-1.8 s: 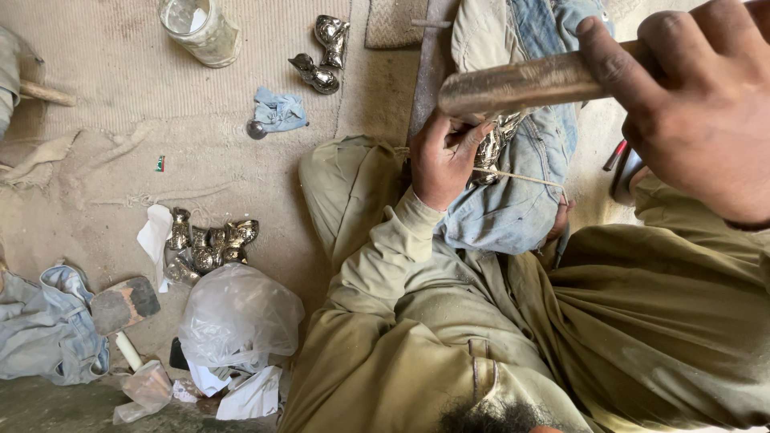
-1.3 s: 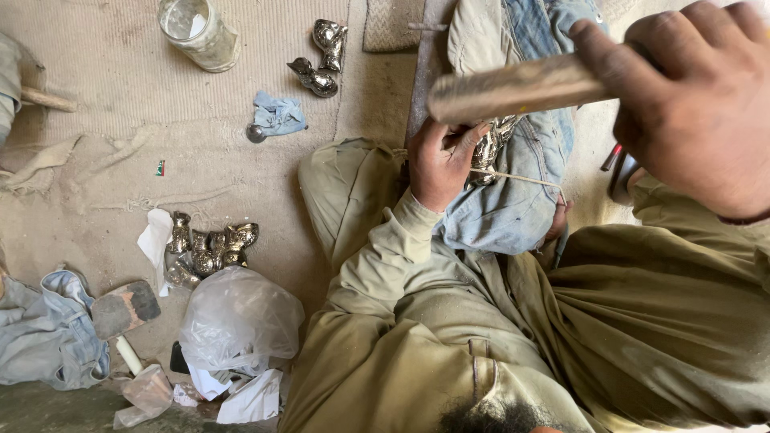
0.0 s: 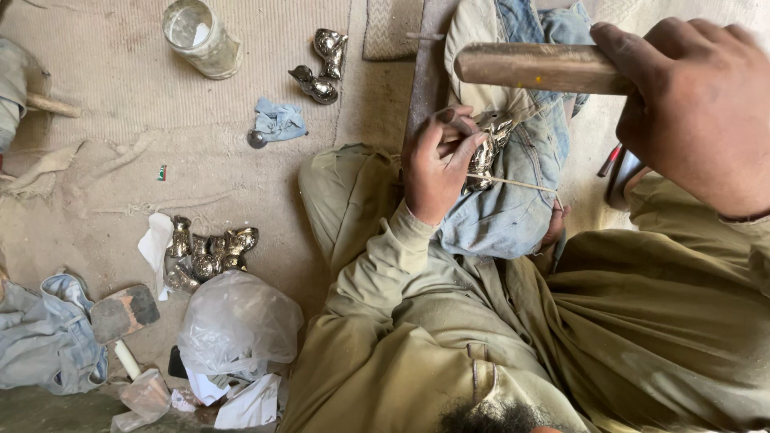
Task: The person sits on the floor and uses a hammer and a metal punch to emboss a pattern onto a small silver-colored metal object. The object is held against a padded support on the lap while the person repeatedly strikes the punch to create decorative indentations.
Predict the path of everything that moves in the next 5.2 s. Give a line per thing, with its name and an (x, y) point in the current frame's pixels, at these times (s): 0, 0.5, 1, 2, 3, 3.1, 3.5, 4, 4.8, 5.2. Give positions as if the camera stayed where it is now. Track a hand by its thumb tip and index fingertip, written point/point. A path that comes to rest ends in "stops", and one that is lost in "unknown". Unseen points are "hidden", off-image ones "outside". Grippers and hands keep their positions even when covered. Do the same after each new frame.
wooden mallet stick: (577, 70) (564, 53) (561, 82) (565, 72) (568, 63) (575, 52) (573, 74) (575, 82) (578, 78) (579, 77)
dark metal punch: (461, 127) (466, 123) (462, 130) (467, 119) (480, 113) (481, 110) (476, 122) (480, 122) (484, 117) (488, 115)
left hand: (482, 134)/(469, 109) (483, 133)/(470, 111) (483, 132)/(468, 123) (486, 129)/(471, 105) (494, 134)/(485, 102) (496, 133)/(488, 97) (490, 136)/(481, 106) (493, 138)/(476, 101) (495, 137)/(478, 97) (497, 136)/(483, 93)
right hand: (639, 73)/(601, 35) (620, 83)/(591, 27) (626, 79)/(577, 40) (643, 76)/(594, 47) (621, 83)/(594, 29) (625, 83)/(598, 36) (636, 80)/(600, 42) (618, 83)/(631, 66) (634, 79)/(629, 67) (630, 77)/(627, 76)

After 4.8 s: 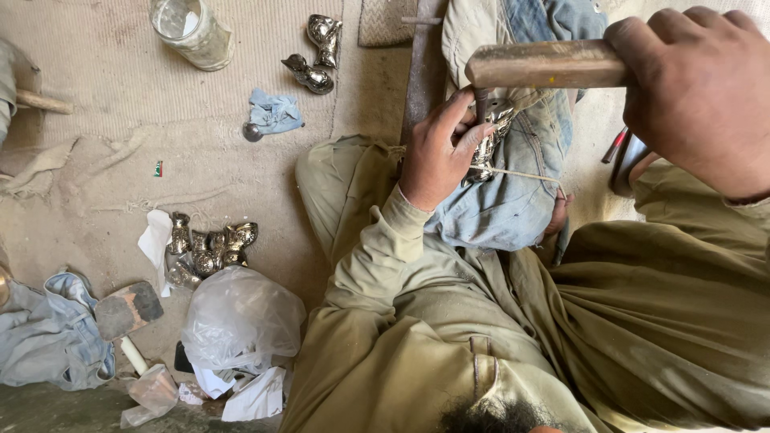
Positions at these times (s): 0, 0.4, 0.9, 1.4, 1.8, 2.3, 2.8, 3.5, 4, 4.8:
wooden mallet stick: (577, 64) (579, 62) (597, 46) (586, 73) (674, 36) (613, 58) (630, 102) (633, 102) (592, 113) (591, 115)
dark metal punch: (481, 107) (485, 105) (487, 103) (489, 109) (390, 103) (509, 105) (527, 99) stops
left hand: (493, 127)/(475, 86) (495, 126)/(480, 83) (492, 130)/(487, 82) (495, 128)/(490, 87) (418, 112)/(398, 85) (514, 126)/(522, 69) (513, 124)/(539, 76) stops
right hand: (636, 63)/(631, 50) (632, 60)/(629, 60) (629, 62)/(629, 54) (628, 76)/(644, 65) (690, 72)/(721, 26) (578, 86)/(620, 67) (575, 129)/(605, 124) (575, 140)/(592, 132) stops

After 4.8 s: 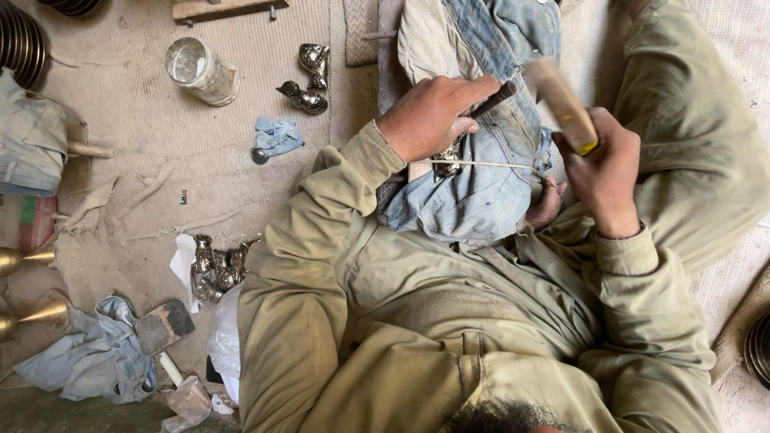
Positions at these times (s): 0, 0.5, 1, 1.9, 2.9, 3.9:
wooden mallet stick: (568, 112) (611, 99) (608, 100) (607, 205) (631, 175) (550, 126)
dark metal punch: (490, 103) (492, 106) (489, 107) (437, 102) (404, 114) (451, 116)
silver bird figurine: (449, 156) (449, 156) (449, 156) (455, 142) (457, 153) (457, 153)
left hand: (479, 129)/(499, 82) (480, 131)/(502, 85) (475, 133)/(497, 89) (442, 122)/(443, 90) (420, 116)/(413, 98) (466, 129)/(455, 98)
right hand: (555, 134)/(570, 129) (557, 134)/(573, 128) (558, 136)/(571, 129) (516, 177)/(535, 167) (521, 166)/(540, 156) (544, 148)/(552, 123)

